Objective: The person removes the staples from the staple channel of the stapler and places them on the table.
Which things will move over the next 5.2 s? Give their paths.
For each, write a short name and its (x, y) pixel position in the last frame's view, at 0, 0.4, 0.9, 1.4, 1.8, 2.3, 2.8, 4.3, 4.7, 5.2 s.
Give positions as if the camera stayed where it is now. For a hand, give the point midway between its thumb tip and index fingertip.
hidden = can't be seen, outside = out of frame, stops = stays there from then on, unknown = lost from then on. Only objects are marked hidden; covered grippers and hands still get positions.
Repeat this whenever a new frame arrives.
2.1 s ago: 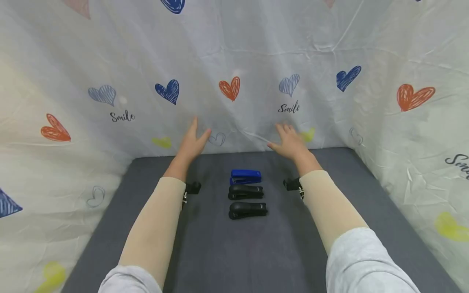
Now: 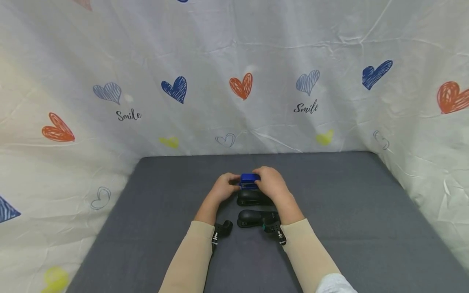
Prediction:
blue stapler: (251, 181) (250, 181) (253, 181) (258, 183) (260, 183) stops
right hand: (252, 177) (252, 177) (255, 174) (262, 170) (267, 169) (273, 170) (284, 175) (284, 165) (273, 166) (262, 174)

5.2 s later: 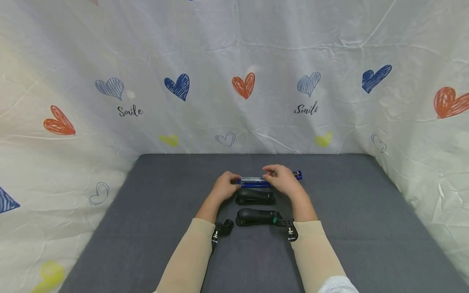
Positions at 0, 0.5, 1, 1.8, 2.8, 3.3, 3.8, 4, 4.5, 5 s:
silver strip of staples: (256, 179) (255, 179) (255, 178) (255, 177) (260, 170) (272, 163) (285, 161) (290, 161) (302, 162) (312, 167)
right hand: (261, 173) (259, 180) (258, 180) (252, 176) (263, 168) (275, 162) (289, 160) (294, 160) (306, 161) (315, 165)

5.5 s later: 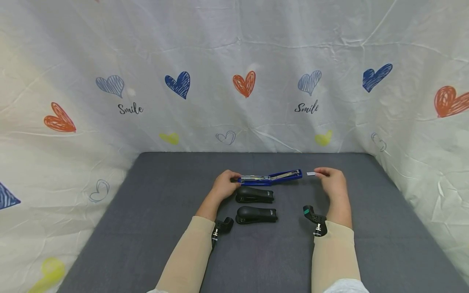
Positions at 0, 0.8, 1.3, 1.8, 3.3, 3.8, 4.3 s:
blue stapler: (265, 180) (264, 180) (264, 180) (265, 180) (264, 180) (264, 180) (254, 181)
right hand: (316, 171) (312, 179) (312, 179) (313, 172) (279, 159) (262, 165) (250, 174)

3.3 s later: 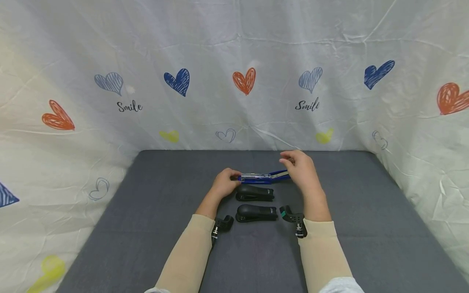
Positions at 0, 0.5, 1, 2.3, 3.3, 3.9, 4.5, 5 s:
blue stapler: (265, 178) (264, 179) (254, 180) (249, 180) (246, 180) (246, 181) (257, 179) (263, 178)
silver strip of staples: (248, 175) (248, 175) (248, 175) (246, 174) (243, 174) (244, 173) (249, 165) (260, 157)
right hand: (280, 157) (262, 163) (250, 172) (248, 176) (243, 171) (244, 169) (251, 165) (262, 158)

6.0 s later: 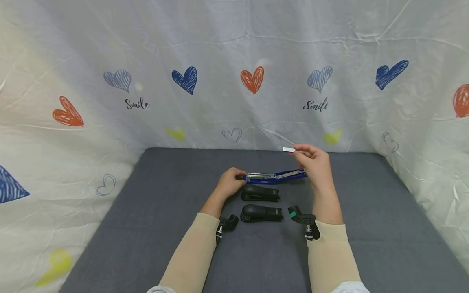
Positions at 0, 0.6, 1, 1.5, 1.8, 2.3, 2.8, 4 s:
silver strip of staples: (289, 150) (303, 151) (309, 150) (318, 154) (323, 157) (327, 164) (330, 172) (329, 180)
right hand: (292, 149) (307, 150) (313, 150) (322, 153) (327, 155) (331, 163) (334, 172) (334, 177)

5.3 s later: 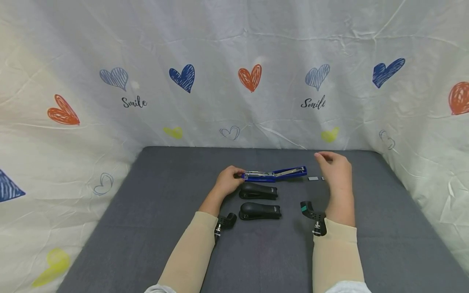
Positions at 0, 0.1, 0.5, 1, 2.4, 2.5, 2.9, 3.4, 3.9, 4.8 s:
blue stapler: (269, 177) (269, 177) (267, 176) (264, 176) (280, 171) stops
black stapler: (258, 191) (258, 191) (258, 191) (258, 191) (248, 192) (248, 192) (248, 191) (247, 190) (256, 192) (263, 191)
left hand: (243, 176) (243, 176) (243, 176) (243, 176) (239, 181) (238, 184) (242, 192) stops
right hand: (317, 153) (312, 152) (290, 154) (263, 164) (244, 187) (244, 187) (243, 188) (243, 187) (249, 180) (277, 172)

